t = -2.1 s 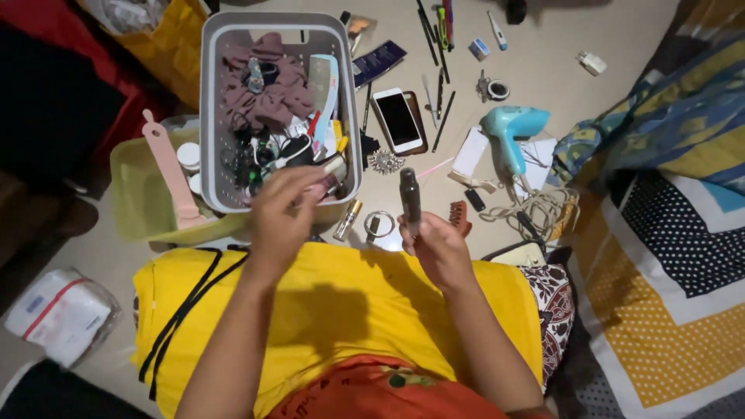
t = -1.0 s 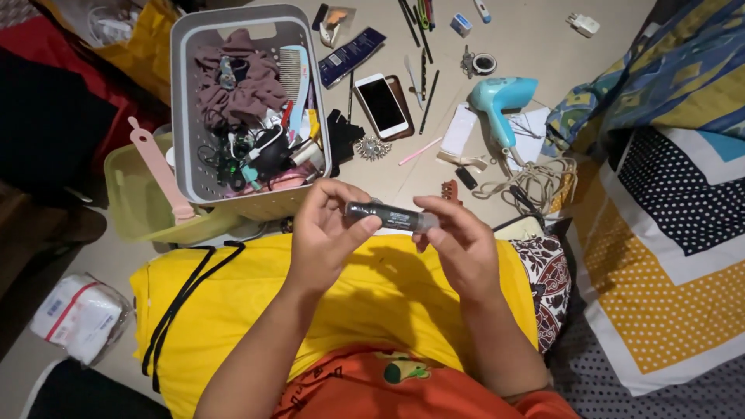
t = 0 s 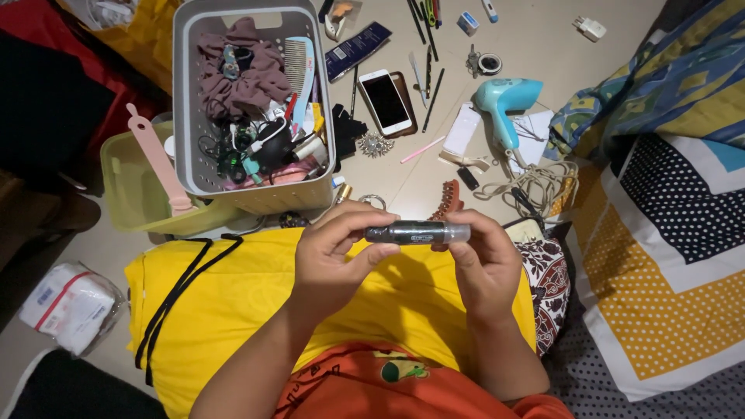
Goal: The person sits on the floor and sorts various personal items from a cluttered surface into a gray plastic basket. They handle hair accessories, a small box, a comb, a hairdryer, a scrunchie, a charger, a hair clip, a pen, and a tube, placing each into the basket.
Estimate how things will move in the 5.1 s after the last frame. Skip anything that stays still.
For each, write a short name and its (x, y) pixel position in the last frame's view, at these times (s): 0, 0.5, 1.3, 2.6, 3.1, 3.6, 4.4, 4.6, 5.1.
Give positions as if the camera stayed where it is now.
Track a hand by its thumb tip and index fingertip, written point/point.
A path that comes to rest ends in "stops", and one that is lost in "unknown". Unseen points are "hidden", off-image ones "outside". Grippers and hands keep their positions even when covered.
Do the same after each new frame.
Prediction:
black cosmetic tube with clear cap: (417, 233) (420, 233) (420, 236) (419, 235) (416, 226) (416, 234) (414, 239) (416, 241) (397, 236)
left hand: (395, 246)/(390, 218) (392, 246)/(391, 221) (393, 248)/(391, 225) (395, 247)/(393, 229) (375, 218)/(382, 241) (374, 218)/(383, 260) (377, 217)/(380, 278) (382, 221)/(384, 278) (384, 235)/(399, 249)
right hand: (454, 243)/(449, 218) (459, 240)/(451, 216) (463, 241)/(451, 219) (468, 232)/(447, 226) (465, 231)/(447, 212) (458, 239)/(447, 217) (450, 242)/(442, 215) (447, 243)/(437, 221) (425, 220)/(411, 213)

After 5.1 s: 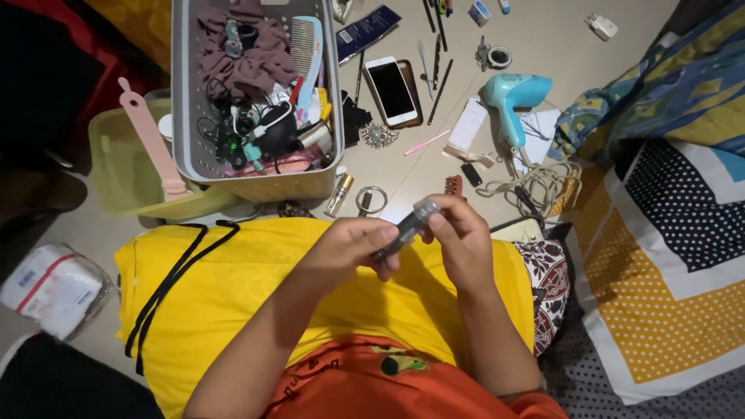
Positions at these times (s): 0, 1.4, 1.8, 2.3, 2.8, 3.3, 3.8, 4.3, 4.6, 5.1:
silver jeweled brooch: (380, 134) (373, 130) (383, 150) (366, 174) (335, 205) (225, 124) (265, 132) (253, 136) hidden hidden
thin black pencil: (440, 92) (440, 92) (440, 92) (440, 92) (440, 92) (440, 92) (440, 92) (440, 92) (440, 87) (434, 113)
left hand: (393, 228)/(406, 243) (258, 128)/(252, 126) (258, 131)/(253, 130) (290, 156)/(296, 148) (341, 216)/(332, 182) (243, 131)/(216, 103) (256, 147)/(261, 110) (241, 144)/(238, 114) (239, 133)/(240, 110) (250, 131)/(245, 115)
right hand: (435, 215)/(420, 206) (370, 153)/(375, 128) (386, 154)/(390, 147) (396, 175)/(397, 158) (360, 199)/(365, 188) (381, 187)/(380, 181) (408, 160)/(406, 158) (423, 143)/(420, 143) (433, 102)/(441, 95) (430, 92)/(437, 101)

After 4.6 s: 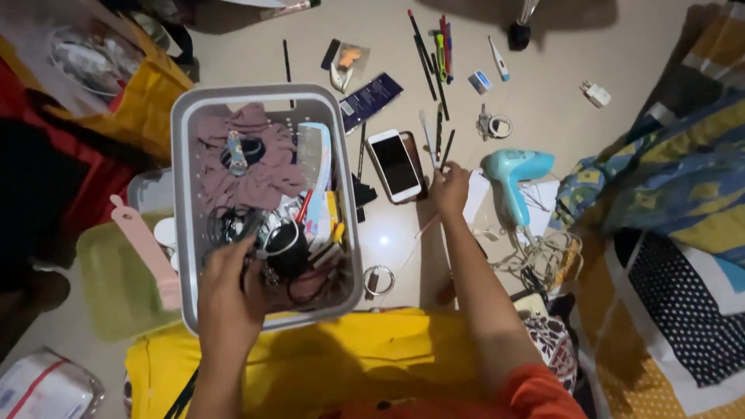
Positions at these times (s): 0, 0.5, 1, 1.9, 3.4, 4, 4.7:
light blue makeup brush: (428, 136) (434, 145) (444, 187) (379, 386) (326, 401) (325, 388) (327, 373)
black and yellow patterned brush: (439, 132) (437, 141) (442, 193) (379, 380) (342, 364) (357, 366) (356, 363)
thin black pencil: (445, 159) (440, 190) (436, 219) outside outside outside (402, 410)
left hand: (253, 265)/(252, 237) (265, 261)/(257, 239) (264, 256)/(262, 238) (394, 395)/(400, 345) (334, 389)/(336, 359) (327, 379)/(331, 349) (328, 365)/(331, 337)
right hand: (437, 171)/(444, 163) (433, 157)/(439, 164) (440, 204)/(442, 206) outside/(415, 411) (430, 369)/(434, 346) (455, 378)/(469, 353) (461, 380)/(482, 353)

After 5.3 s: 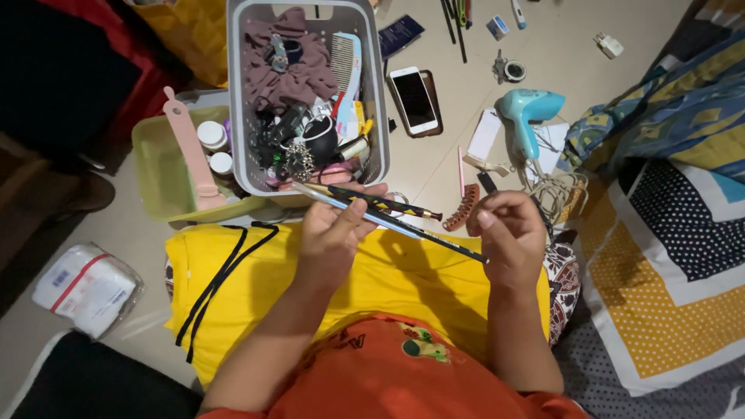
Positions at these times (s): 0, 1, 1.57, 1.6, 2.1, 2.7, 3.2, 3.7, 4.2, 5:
light blue makeup brush: (359, 211) (356, 216) (350, 217) (351, 217) (352, 218) (355, 221) (346, 210) (304, 102) (323, 94) (327, 93)
black and yellow patterned brush: (380, 203) (473, 202) (489, 225) (489, 226) (491, 227) (476, 236) (392, 229) (386, 98) (338, 86) hidden
thin black pencil: (419, 233) (405, 229) (403, 235) (404, 235) (406, 237) (401, 245) (395, 244) (390, 146) (349, 121) hidden
left hand: (359, 202)/(363, 190) (365, 209)/(366, 189) (355, 213)/(352, 194) (355, 214)/(351, 195) (357, 216)/(353, 195) (364, 214)/(364, 198) (350, 196)/(357, 189) (312, 87)/(304, 72) (315, 89)/(322, 72) (310, 99)/(311, 80)
right hand: (482, 215)/(488, 202) (535, 191)/(525, 186) (537, 175)/(535, 180) (536, 176)/(535, 181) (541, 180)/(539, 182) (501, 184)/(479, 171) (396, 248)/(382, 233) (373, 115)/(370, 91) (336, 109)/(340, 79) (340, 106)/(342, 58)

